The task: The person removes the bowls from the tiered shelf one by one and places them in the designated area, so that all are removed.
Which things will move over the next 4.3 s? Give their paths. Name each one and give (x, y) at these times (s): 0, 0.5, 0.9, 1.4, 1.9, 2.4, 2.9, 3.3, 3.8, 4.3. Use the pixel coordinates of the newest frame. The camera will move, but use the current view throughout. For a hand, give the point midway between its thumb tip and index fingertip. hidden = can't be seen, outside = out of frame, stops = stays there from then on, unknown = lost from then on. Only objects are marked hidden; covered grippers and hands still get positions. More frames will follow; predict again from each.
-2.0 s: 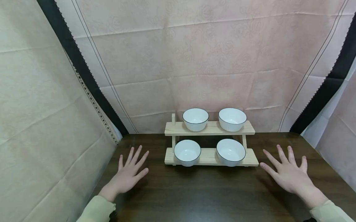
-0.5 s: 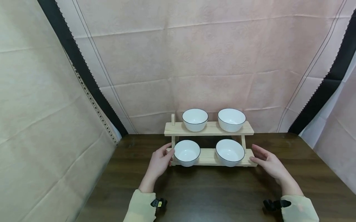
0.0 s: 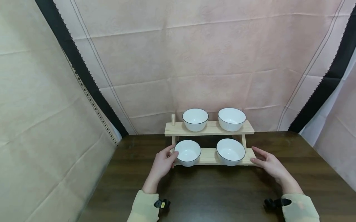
white bowl with dark rim: (187, 153) (188, 153) (187, 153) (187, 153) (194, 159) (212, 170) (229, 180) (237, 183) (246, 187) (248, 188)
left hand: (176, 148) (177, 148) (176, 149) (175, 150) (181, 153) (200, 162) (217, 171) (226, 172) (235, 175) (237, 176)

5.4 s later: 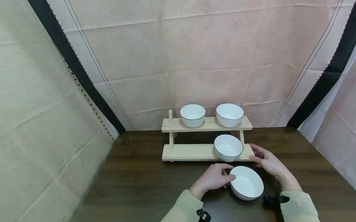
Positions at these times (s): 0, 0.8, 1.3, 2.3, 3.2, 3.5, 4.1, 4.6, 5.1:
left hand: (234, 173) (234, 173) (232, 170) (221, 147) (221, 145) (219, 144) (218, 141) stops

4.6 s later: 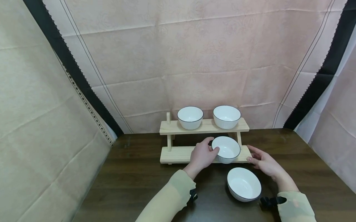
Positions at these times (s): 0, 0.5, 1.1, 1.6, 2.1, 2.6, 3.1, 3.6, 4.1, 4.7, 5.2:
left hand: (215, 143) (215, 143) (215, 143) (215, 143) (214, 143) (213, 143) (213, 143) (213, 143) (213, 143) (211, 144) (208, 146)

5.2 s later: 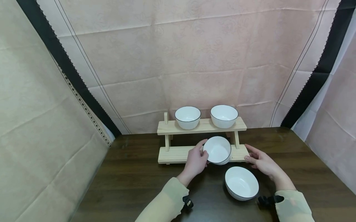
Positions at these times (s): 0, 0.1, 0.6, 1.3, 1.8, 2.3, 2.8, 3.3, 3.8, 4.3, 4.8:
white bowl with dark rim: (217, 150) (215, 150) (212, 152) (209, 158) (208, 168) (210, 177) (208, 178) (210, 183) stops
left hand: (206, 145) (205, 146) (202, 147) (198, 152) (198, 160) (200, 166) (199, 167) (202, 170) stops

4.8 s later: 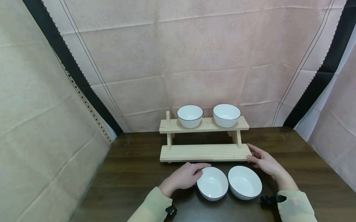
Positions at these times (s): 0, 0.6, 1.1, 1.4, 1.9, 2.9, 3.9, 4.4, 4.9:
left hand: (206, 168) (205, 170) (201, 164) (192, 150) (177, 131) (171, 118) (178, 113) stops

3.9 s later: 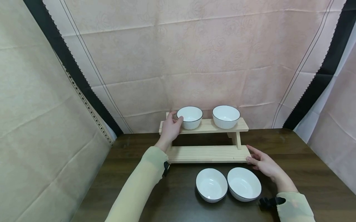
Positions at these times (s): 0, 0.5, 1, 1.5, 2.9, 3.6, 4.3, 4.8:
white bowl with dark rim: (190, 118) (190, 117) (190, 117) (189, 117) (188, 117) (188, 118) (189, 124) (191, 136)
left hand: (178, 114) (180, 114) (179, 114) (178, 115) (176, 117) (176, 118) (176, 124) (178, 134)

